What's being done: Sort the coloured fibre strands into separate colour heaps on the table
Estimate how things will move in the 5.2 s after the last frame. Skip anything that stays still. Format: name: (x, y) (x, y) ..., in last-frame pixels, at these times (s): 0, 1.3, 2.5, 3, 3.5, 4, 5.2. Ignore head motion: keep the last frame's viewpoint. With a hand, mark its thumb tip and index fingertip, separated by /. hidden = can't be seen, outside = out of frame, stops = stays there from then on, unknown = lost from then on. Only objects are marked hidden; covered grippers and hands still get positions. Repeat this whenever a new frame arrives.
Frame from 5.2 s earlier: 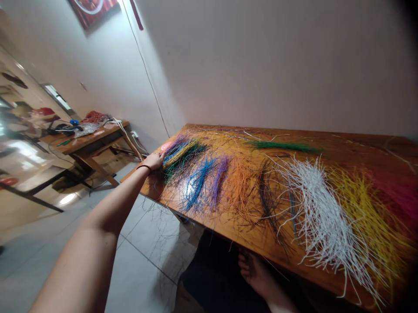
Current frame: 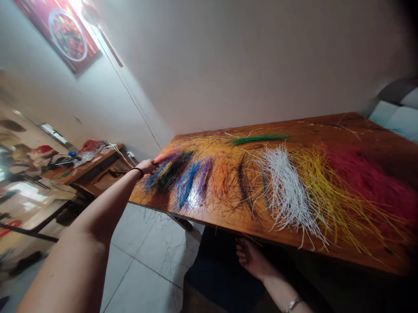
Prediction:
bundle of purple and orange fibres: hidden (139, 143) hidden hidden hidden (99, 168) (102, 198)
yellow fibre strand: hidden hidden hidden hidden hidden (169, 234) (211, 261)
right hand: (238, 237)/(238, 240) (240, 238)/(238, 240) (238, 239)/(236, 241) (237, 240)/(237, 241) (237, 240)/(236, 241) (174, 245)/(174, 248) (213, 275)/(211, 280)

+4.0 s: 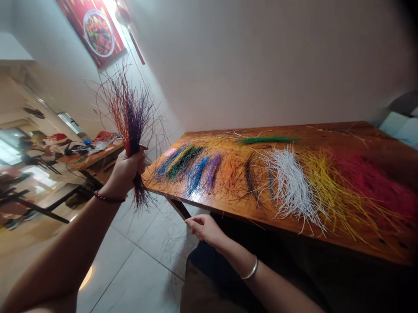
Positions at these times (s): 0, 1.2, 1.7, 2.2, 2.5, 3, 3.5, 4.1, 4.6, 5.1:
bundle of purple and orange fibres: (133, 144) (137, 168) (149, 177) (162, 182) (165, 179) (170, 177) (177, 174) (182, 174) (182, 174) (170, 180)
yellow fibre strand: (180, 212) (220, 233) outside outside (409, 230) (349, 195) hidden hidden hidden hidden
reddish-orange fibre strand: hidden hidden hidden hidden (251, 214) (251, 214) (251, 214) (251, 214) (247, 208) (316, 186)
left hand: (148, 151)/(144, 152) (154, 168)/(153, 169) (168, 175)/(172, 180) (176, 183)/(176, 183) (179, 180)/(178, 182) (183, 179)/(182, 182) (189, 177)/(189, 178) (194, 177)/(194, 178) (193, 177)/(193, 178) (179, 182)/(178, 181)
right hand: (186, 221)/(184, 226) (222, 242)/(219, 249) outside outside outside (342, 175)/(344, 176) unknown

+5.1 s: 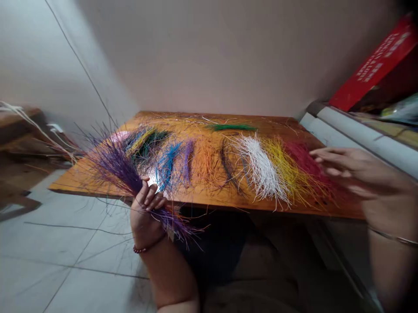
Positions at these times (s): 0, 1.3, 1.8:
bundle of purple and orange fibres: (132, 181) (120, 188) (145, 177)
left hand: (147, 183)/(146, 182) (137, 187)/(137, 187) (162, 176)/(162, 177)

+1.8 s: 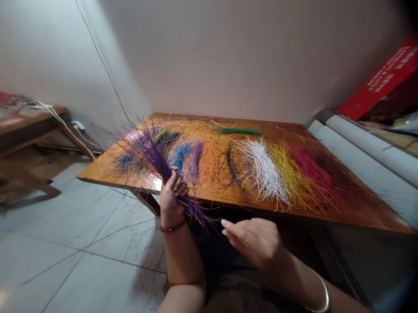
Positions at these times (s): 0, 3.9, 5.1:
bundle of purple and orange fibres: (163, 170) (178, 172) (192, 174)
left hand: (176, 170)/(176, 171) (191, 175)/(190, 175) (205, 177)/(204, 178)
right hand: (232, 235)/(221, 224) (222, 270)/(226, 273) (225, 183)/(228, 177)

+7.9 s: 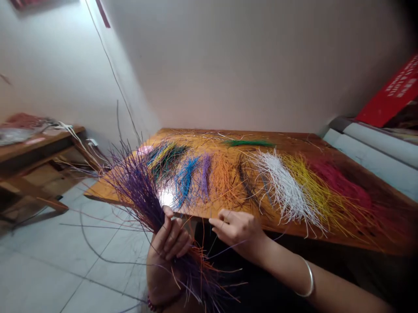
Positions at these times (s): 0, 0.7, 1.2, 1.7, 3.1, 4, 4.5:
bundle of purple and orange fibres: (154, 218) (142, 225) (135, 224) (106, 244) (177, 197) stops
purple fibre strand: hidden (215, 253) (226, 238) (240, 261) (223, 227) (226, 222) (222, 228)
left hand: (171, 218)/(169, 218) (162, 224)/(159, 223) (158, 230)/(152, 224) (132, 249)/(128, 244) (191, 200)/(191, 199) stops
right hand: (216, 226)/(212, 223) (220, 232)/(212, 229) (312, 160)/(314, 156) (219, 100)/(216, 104) (226, 218)/(220, 217) (225, 220)/(227, 225) (227, 220)/(220, 219)

